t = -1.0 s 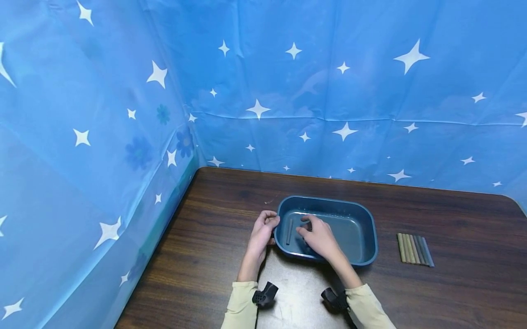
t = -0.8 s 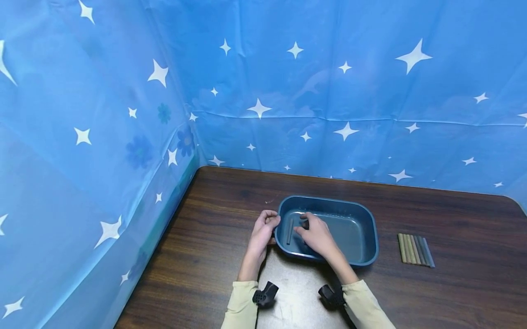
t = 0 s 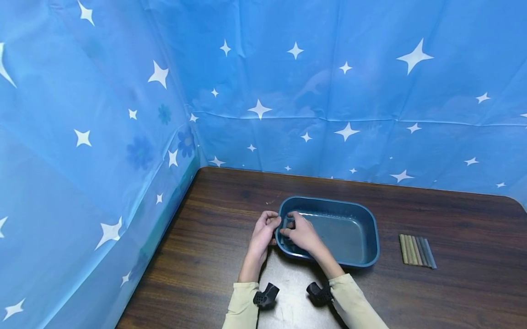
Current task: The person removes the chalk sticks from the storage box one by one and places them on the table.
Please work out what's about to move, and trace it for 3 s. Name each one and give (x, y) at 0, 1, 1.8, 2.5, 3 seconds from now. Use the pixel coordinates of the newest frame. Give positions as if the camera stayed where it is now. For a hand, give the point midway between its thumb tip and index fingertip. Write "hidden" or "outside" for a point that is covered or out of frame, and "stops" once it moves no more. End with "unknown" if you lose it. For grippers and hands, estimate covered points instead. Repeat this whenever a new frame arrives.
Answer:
blue-gray chalk stick: (286, 226) (283, 226) (319, 217) (376, 216) (410, 229)
right hand: (277, 217) (276, 219) (311, 208) (366, 209) (396, 223)

